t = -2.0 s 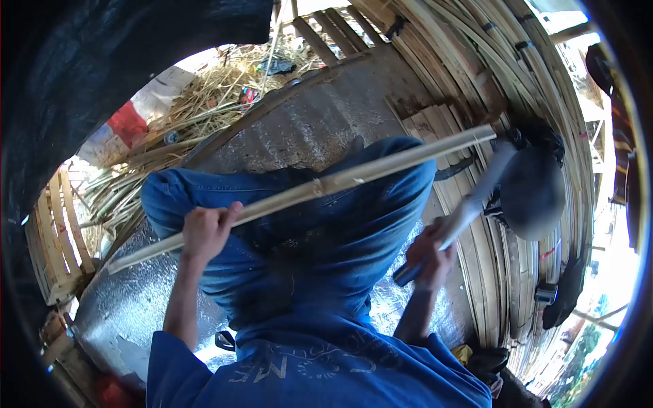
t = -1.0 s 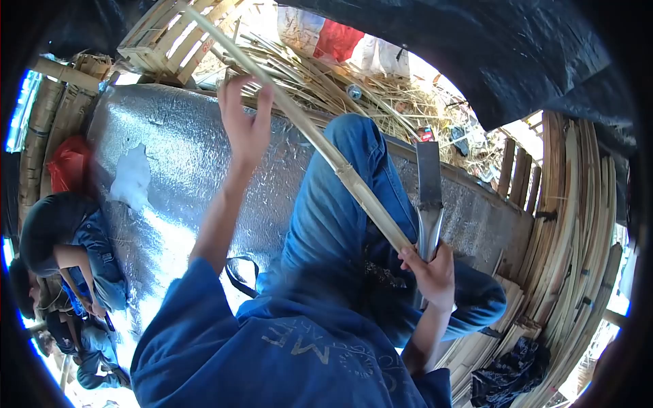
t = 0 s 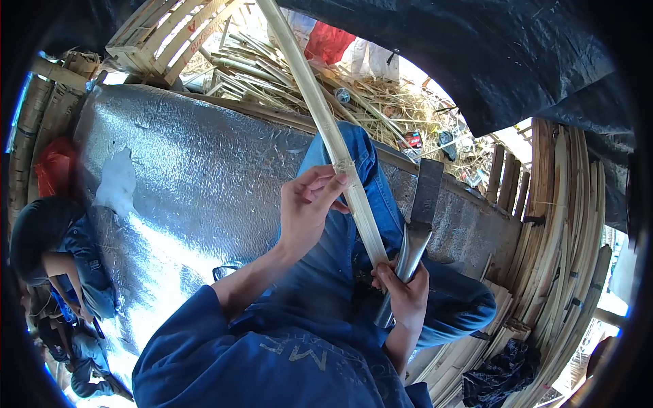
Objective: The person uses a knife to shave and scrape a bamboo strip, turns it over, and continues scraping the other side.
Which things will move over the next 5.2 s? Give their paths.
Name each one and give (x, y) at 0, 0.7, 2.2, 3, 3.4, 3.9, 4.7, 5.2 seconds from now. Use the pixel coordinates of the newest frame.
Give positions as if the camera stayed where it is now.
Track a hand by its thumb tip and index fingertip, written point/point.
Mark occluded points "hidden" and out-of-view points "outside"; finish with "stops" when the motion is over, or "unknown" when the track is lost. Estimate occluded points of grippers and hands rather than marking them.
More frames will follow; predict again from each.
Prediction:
long bamboo strip: (345, 166) (343, 167) (402, 112) (390, 235) (398, 245) (396, 245) (404, 247) (411, 257)
broad-bladed metal knife: (417, 228) (412, 229) (447, 260) (422, 299) (396, 297) (392, 295) (409, 299) (446, 297)
left hand: (344, 177)/(348, 172) (339, 187)/(343, 173) (394, 123)/(411, 103) (386, 235)/(381, 235) (397, 240)/(382, 251) (396, 239)/(381, 249) (396, 244)/(379, 254) (397, 259)/(394, 257)
right hand: (383, 264)/(388, 264) (378, 270)/(383, 268) (410, 290)/(418, 287) (411, 321)/(402, 323) (396, 313)/(378, 322) (390, 310)/(372, 320) (402, 317)/(389, 316) (433, 329)/(438, 303)

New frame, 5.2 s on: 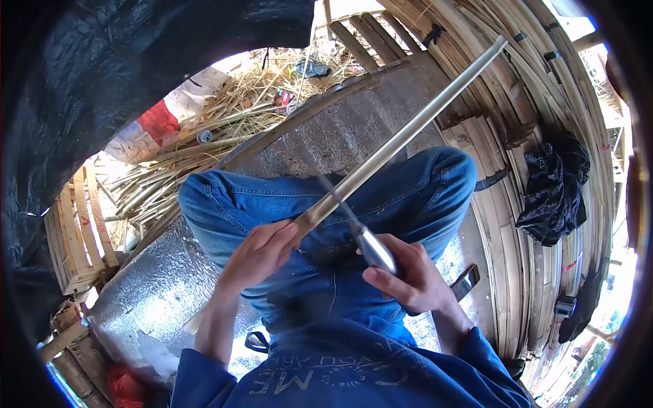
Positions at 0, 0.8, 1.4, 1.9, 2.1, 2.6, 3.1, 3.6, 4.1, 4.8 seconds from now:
long bamboo strip: (309, 219) (409, 201) (398, 209) (401, 213) (403, 214) (399, 216) (417, 200) (415, 202) stops
broad-bladed metal knife: (360, 231) (419, 224) (422, 259) (399, 269) (413, 262) (420, 238) (415, 248) (435, 239) (387, 265) (388, 264)
left hand: (294, 238)/(298, 234) (388, 214)/(379, 218) (348, 221)/(338, 240) (332, 233)/(324, 248) (319, 246)/(316, 255) (312, 274)/(295, 271) (322, 266)/(303, 260) stops
right hand: (367, 279)/(364, 240) (419, 255)/(430, 234) (434, 276)/(442, 263) (415, 284)/(417, 265) (421, 279)/(424, 260) (427, 248)/(417, 237) (414, 260)/(406, 261) (420, 252)/(415, 258) (387, 277)/(382, 274) (385, 278)/(382, 265)

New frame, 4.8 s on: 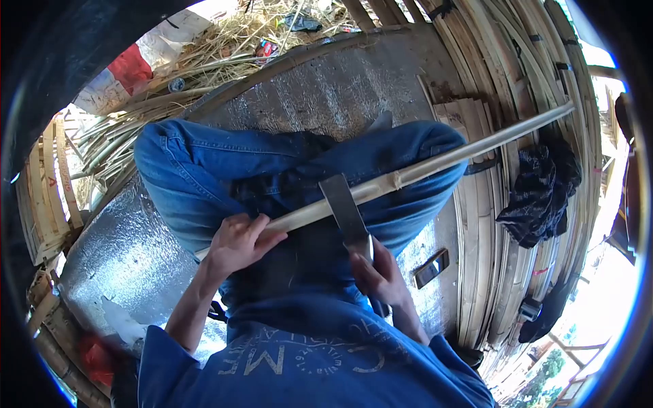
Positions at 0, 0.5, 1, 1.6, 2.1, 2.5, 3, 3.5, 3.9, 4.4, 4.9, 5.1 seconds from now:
broad-bladed metal knife: (358, 242) (434, 226) (441, 216) (385, 180) (384, 179) (388, 207) (383, 219) (352, 232) (383, 224) (371, 229) (350, 234) (364, 229)
left hand: (284, 231)/(263, 224) (285, 233)/(263, 226) (284, 234)/(264, 227) (332, 211)/(333, 196) (333, 206)/(334, 203) (249, 255)/(233, 237) (241, 245)/(230, 234) (252, 238)/(236, 242) stops
right hand: (354, 257)/(350, 241) (421, 238)/(413, 238) (427, 227)/(421, 223) (364, 198)/(378, 180) (364, 197)/(377, 179) (382, 213)/(383, 198) (384, 211)/(376, 214) (347, 223)/(355, 231) (375, 209)/(377, 219) (364, 218)/(367, 225) (344, 227)/(352, 227) (359, 218)/(363, 227)

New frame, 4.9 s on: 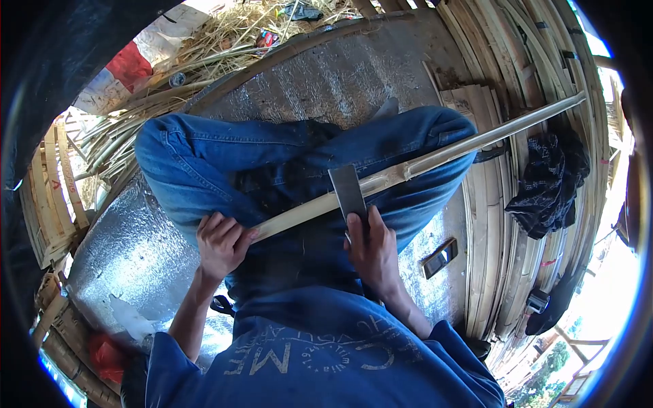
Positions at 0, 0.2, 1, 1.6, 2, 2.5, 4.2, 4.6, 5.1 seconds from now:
long bamboo strip: (405, 171) (406, 171) (417, 169) (412, 170) (406, 177) (391, 187) (411, 180) (411, 179) (404, 184)
broad-bladed metal knife: (357, 224) (371, 219) (395, 217) (397, 215) (376, 228) (405, 215) (365, 228) (337, 235) (414, 208)
left hand: (256, 229)/(239, 237) (256, 228)/(238, 237) (255, 230)/(237, 239) (255, 230)/(239, 237) (259, 233)/(245, 235) (260, 234)/(246, 236) (259, 231)/(242, 239) (259, 231)/(241, 240) (270, 232)/(259, 215)
right hand: (351, 217)/(359, 217) (367, 208)/(371, 217) (382, 210)/(393, 205) (393, 203)/(396, 212) (370, 221)/(377, 225) (392, 209)/(397, 213) (365, 222)/(368, 229) (345, 229)/(353, 231) (413, 195)/(402, 203)

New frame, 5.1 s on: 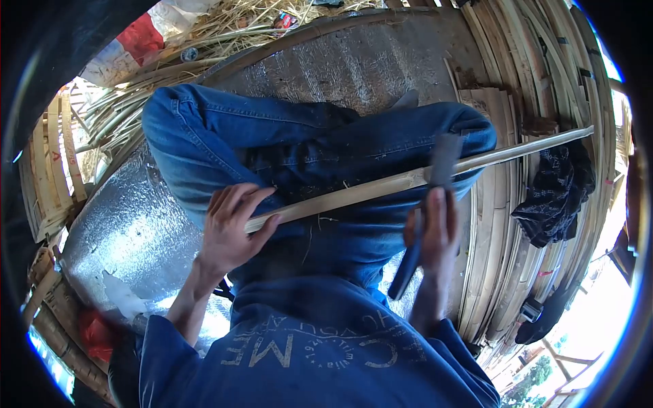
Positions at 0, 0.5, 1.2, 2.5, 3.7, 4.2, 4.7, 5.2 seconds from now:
long bamboo strip: (424, 175) (382, 176) (313, 168) (284, 176) (313, 164) stops
broad-bladed metal knife: (433, 201) (408, 153) (343, 143) (344, 138) (343, 138) (337, 141) (340, 139) (334, 140)
left hand: (281, 213)/(272, 194) (313, 183)/(315, 172) (147, 216)/(138, 211) (135, 194)/(136, 191) (130, 207)/(137, 200) (170, 227)/(179, 222) (147, 211)/(159, 203) (133, 214)/(137, 209)
right hand: (434, 187)/(420, 194) (405, 132)/(396, 143) (317, 125)/(333, 108) (317, 118)/(344, 106) (314, 120)/(347, 102) (312, 122)/(327, 114) (310, 124)/(335, 106) (312, 122)/(328, 116)

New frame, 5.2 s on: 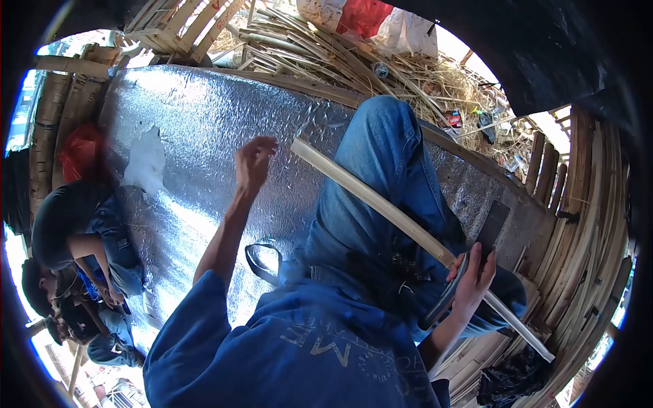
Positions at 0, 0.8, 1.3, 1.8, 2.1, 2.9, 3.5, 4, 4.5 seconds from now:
long bamboo strip: (447, 258) (446, 258) (442, 254) (446, 254) (442, 252) (451, 260) (470, 262) (467, 263) (464, 263)
broad-bladed metal knife: (473, 258) (473, 258) (459, 284) (441, 293) (436, 293) (478, 316) (469, 299) (495, 326) (455, 296)
left hand: (270, 138)/(273, 138) (287, 151)/(293, 154) (329, 146)/(311, 134) (416, 241)/(430, 222) (417, 241)/(424, 224) (437, 258)/(438, 237) (456, 261)/(451, 239) (450, 260)/(441, 239) (447, 258)/(438, 239)
right hand: (479, 242)/(477, 241) (478, 243)/(474, 244) (459, 270)/(458, 279) (440, 282)/(436, 291) (438, 286)/(434, 294) (466, 320)/(470, 306) (464, 304)/(454, 297) (485, 324)/(469, 320) (448, 308)/(440, 309)

